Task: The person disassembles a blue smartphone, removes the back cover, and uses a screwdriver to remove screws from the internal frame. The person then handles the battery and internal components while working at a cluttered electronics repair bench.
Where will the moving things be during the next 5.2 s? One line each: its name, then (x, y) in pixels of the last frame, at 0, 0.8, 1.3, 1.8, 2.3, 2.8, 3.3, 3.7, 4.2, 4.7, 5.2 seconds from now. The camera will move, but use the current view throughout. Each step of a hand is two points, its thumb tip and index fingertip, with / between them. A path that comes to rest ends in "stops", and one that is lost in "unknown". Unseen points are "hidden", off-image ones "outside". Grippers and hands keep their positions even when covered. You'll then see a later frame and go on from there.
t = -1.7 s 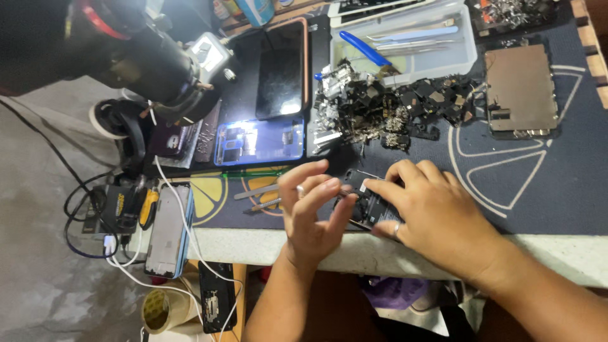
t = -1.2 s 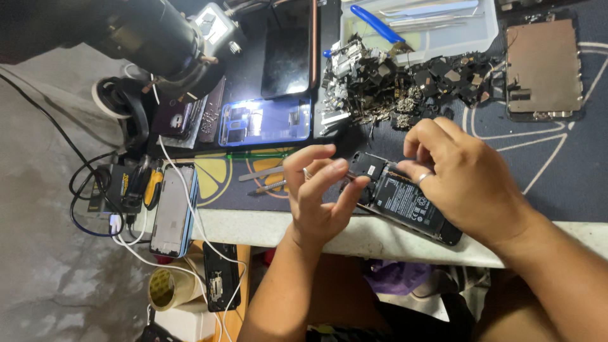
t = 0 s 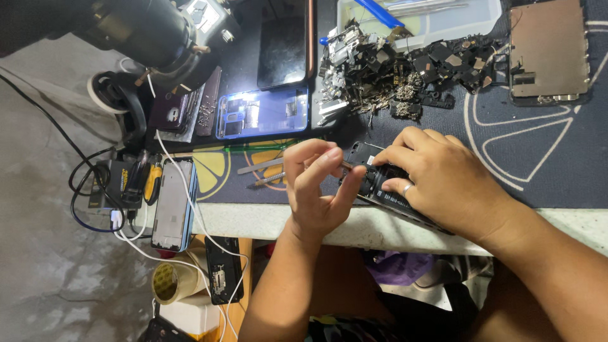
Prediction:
opened black smartphone with exposed battery: (401, 189) (402, 187) (401, 187) (400, 188) (394, 186) (403, 204) stops
precision screwdriver with red cap: (345, 164) (327, 163) (316, 159) (323, 158) (303, 158) (324, 160) (331, 155) (337, 155) (337, 155) (348, 156) (344, 159)
left hand: (361, 168)/(334, 151) (350, 169)/(300, 153) (322, 164)/(274, 144) (329, 166)/(287, 142) (309, 162)/(268, 150) (340, 167)/(310, 149) (347, 160)/(321, 145) (349, 160)/(329, 146) (351, 160)/(329, 143) (350, 162)/(334, 146) (364, 162)/(336, 149)
right hand: (381, 191)/(374, 163) (380, 189)/(373, 162) (381, 175)/(387, 162) (374, 177)/(368, 162) (373, 206)/(367, 149) (384, 218)/(401, 173) (386, 221)/(397, 166) (387, 222)/(396, 164) (385, 222)/(399, 166) (387, 220)/(407, 175) (382, 219)/(408, 178)

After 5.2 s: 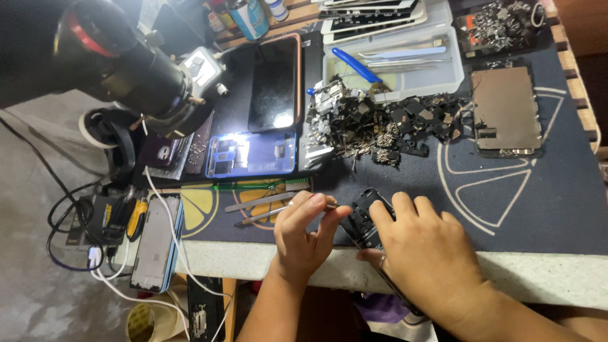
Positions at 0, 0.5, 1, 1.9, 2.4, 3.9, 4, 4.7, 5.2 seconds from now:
opened black smartphone with exposed battery: (382, 244) (384, 246) (385, 248) (390, 255) (391, 257) (388, 260) (386, 260) (383, 258) (382, 257)
precision screwdriver with red cap: (327, 204) (325, 200) (328, 204) (329, 207) (329, 203) (300, 199) (300, 200) (300, 204) (313, 210)
left hand: (345, 206)/(320, 196) (337, 208)/(313, 191) (337, 209)/(313, 194) (339, 211)/(319, 198) (338, 210)/(316, 196) (305, 207)/(262, 182) (305, 206)/(262, 181) (312, 208)/(276, 195) (324, 212)/(299, 200)
right hand: (364, 259)/(386, 220) (367, 260)/(386, 223) (361, 261)/(384, 220) (369, 245)/(379, 208) (360, 224)/(362, 216) (355, 218)/(356, 210) (353, 218)/(354, 208) (352, 252)/(345, 202) (354, 253)/(354, 204)

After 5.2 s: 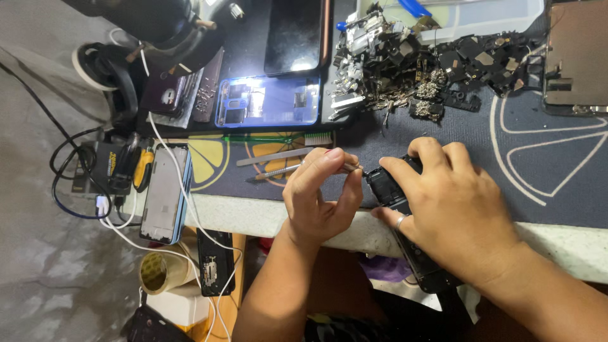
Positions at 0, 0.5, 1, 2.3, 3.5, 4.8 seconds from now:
opened black smartphone with exposed battery: (415, 222) (415, 221) (414, 222) (432, 237) (426, 235) (426, 232)
precision screwdriver with red cap: (346, 165) (349, 164) (356, 167) (359, 169) (355, 169) (334, 158)
left hand: (355, 169)/(332, 152) (357, 167)/(336, 150) (355, 173)/(345, 156) (366, 176)/(344, 156) (365, 173)/(342, 154) (348, 161)/(302, 140)

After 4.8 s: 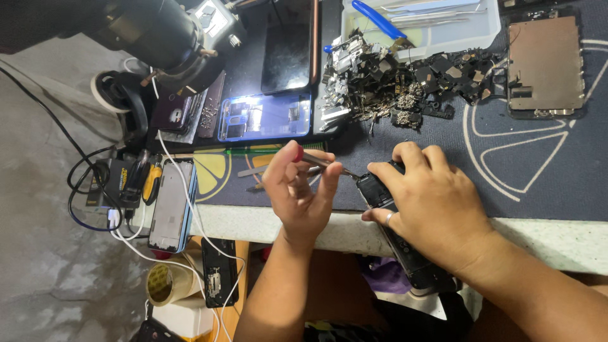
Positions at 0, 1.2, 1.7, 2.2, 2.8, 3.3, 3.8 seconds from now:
precision screwdriver with red cap: (323, 163) (324, 164) (318, 163) (307, 157) (306, 159) (316, 162) (344, 193)
left hand: (336, 167)/(294, 147) (334, 167)/(298, 150) (330, 163)/(288, 151) (309, 165)/(262, 140) (313, 166)/(267, 138) (323, 170)/(278, 144) (357, 198)/(331, 179)
right hand: (369, 220)/(371, 162) (363, 191)/(364, 180) (370, 185)/(374, 186) (378, 150)/(382, 149) (361, 171)/(354, 167) (377, 174)/(367, 150) (389, 204)/(395, 170)

